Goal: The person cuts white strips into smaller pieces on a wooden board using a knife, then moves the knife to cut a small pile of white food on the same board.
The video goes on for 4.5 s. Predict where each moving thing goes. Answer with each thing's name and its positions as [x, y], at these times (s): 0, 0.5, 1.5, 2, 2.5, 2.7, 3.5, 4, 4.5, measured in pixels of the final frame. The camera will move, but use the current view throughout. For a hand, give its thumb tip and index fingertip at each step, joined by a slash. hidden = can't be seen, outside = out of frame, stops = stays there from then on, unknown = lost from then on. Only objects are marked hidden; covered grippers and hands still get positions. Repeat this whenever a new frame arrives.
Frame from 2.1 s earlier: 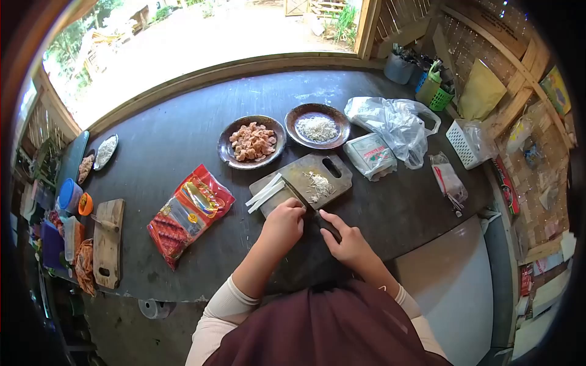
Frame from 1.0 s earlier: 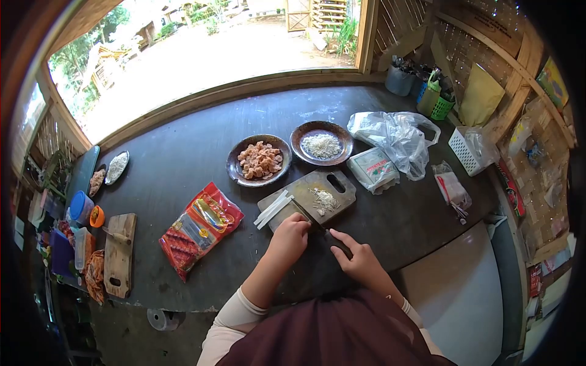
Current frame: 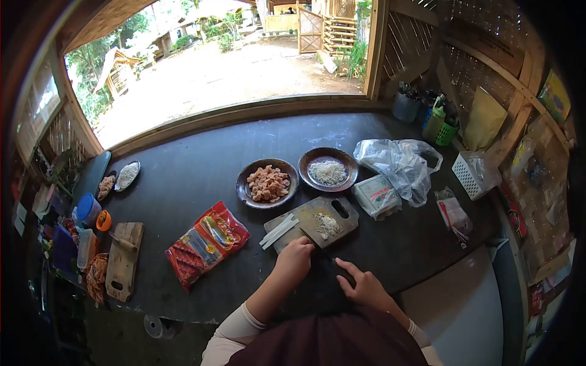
black-handled kitchen knife: [328, 256] [326, 254] [325, 253] [323, 251] [324, 252] [324, 251] [322, 254] [328, 257] [322, 246]
right hand: [339, 280]/[338, 259] [337, 275]/[336, 255] [337, 275]/[337, 256] [334, 273]/[334, 253] [335, 275]/[336, 257] [336, 272]/[336, 254] [333, 275]/[333, 256] [339, 278]/[340, 260] [329, 266]/[332, 248]

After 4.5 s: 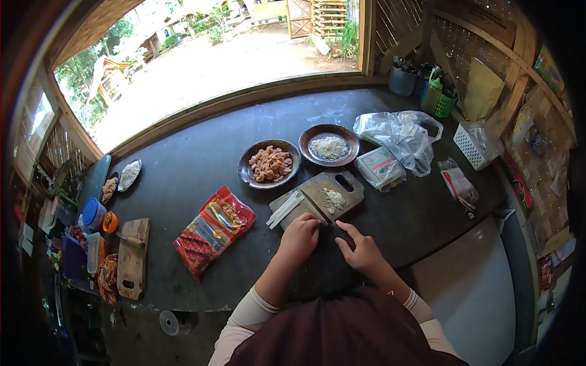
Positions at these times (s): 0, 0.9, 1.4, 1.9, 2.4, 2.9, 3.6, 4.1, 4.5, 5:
black-handled kitchen knife: [329, 220] [326, 221] [331, 227] [330, 228] [328, 225] [327, 223] [334, 220] [337, 229] [338, 233] [338, 234]
right hand: [338, 240]/[339, 222] [341, 243]/[341, 227] [344, 248]/[343, 230] [343, 250]/[342, 230] [342, 246]/[340, 228] [339, 244]/[338, 225] [348, 238]/[347, 221] [350, 249]/[348, 229] [351, 255]/[348, 235] [350, 254]/[346, 234]

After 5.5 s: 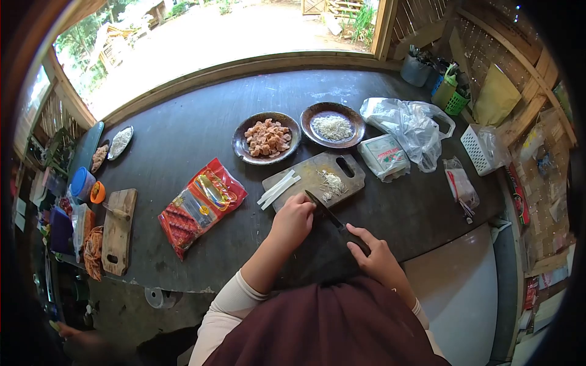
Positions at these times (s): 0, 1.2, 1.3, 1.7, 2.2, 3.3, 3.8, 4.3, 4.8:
black-handled kitchen knife: [337, 222] [337, 223] [336, 221] [332, 220] [328, 217] [332, 220] [325, 214] stops
right hand: [351, 245]/[349, 225] [349, 245]/[348, 226] [349, 243]/[349, 224] [345, 243]/[345, 223] [338, 243]/[338, 220] [344, 244]/[343, 224] [337, 237]/[336, 217] stops

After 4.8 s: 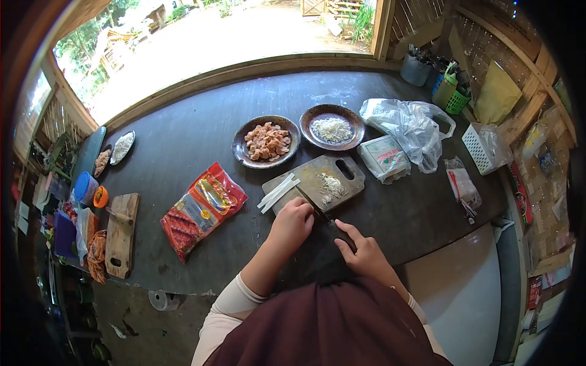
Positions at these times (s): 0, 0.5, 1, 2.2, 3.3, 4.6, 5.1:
black-handled kitchen knife: [327, 218] [325, 219] [328, 224] [328, 220] [331, 226] [334, 229] [335, 231]
right hand: [338, 242]/[338, 220] [337, 244]/[336, 221] [337, 248]/[337, 224] [336, 249]/[335, 221] [338, 252]/[338, 228] [345, 257]/[345, 234] [346, 257]/[345, 236]

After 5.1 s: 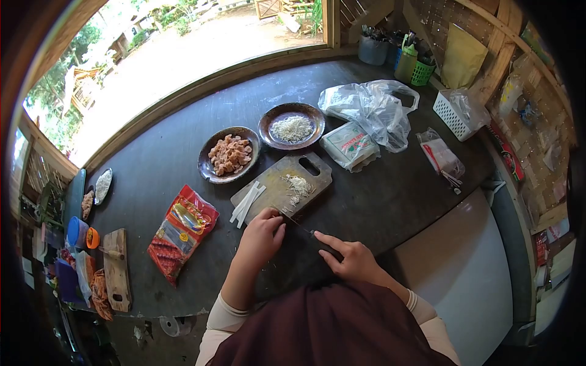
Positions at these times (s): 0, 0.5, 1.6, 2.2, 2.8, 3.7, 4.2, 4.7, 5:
black-handled kitchen knife: [307, 231] [296, 224] [301, 229] [300, 227] [301, 227] [292, 222] [287, 219] [279, 212] [293, 222]
right hand: [323, 255]/[318, 234] [314, 247]/[307, 225] [315, 253]/[312, 230] [317, 250]/[310, 229] [318, 250]/[312, 228] [307, 245]/[302, 223] [301, 240]/[296, 218] [295, 234]/[290, 211] [309, 244]/[305, 222]

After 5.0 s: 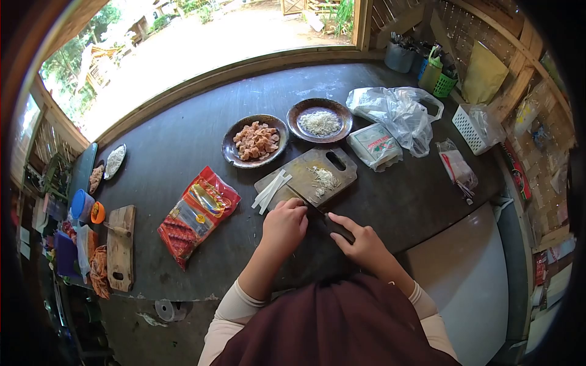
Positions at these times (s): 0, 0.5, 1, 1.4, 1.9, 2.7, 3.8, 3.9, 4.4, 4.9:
black-handled kitchen knife: [320, 212] [316, 209] [323, 214] [325, 217] [327, 218] [310, 202] [319, 211] [319, 212] [317, 211] [330, 222]
right hand: [333, 236]/[331, 213] [329, 231]/[327, 210] [339, 238]/[336, 216] [339, 241]/[337, 220] [342, 240]/[340, 221] [322, 224]/[321, 202] [334, 232]/[331, 211] [334, 235]/[331, 215] [331, 232]/[326, 211] [345, 246]/[340, 224]

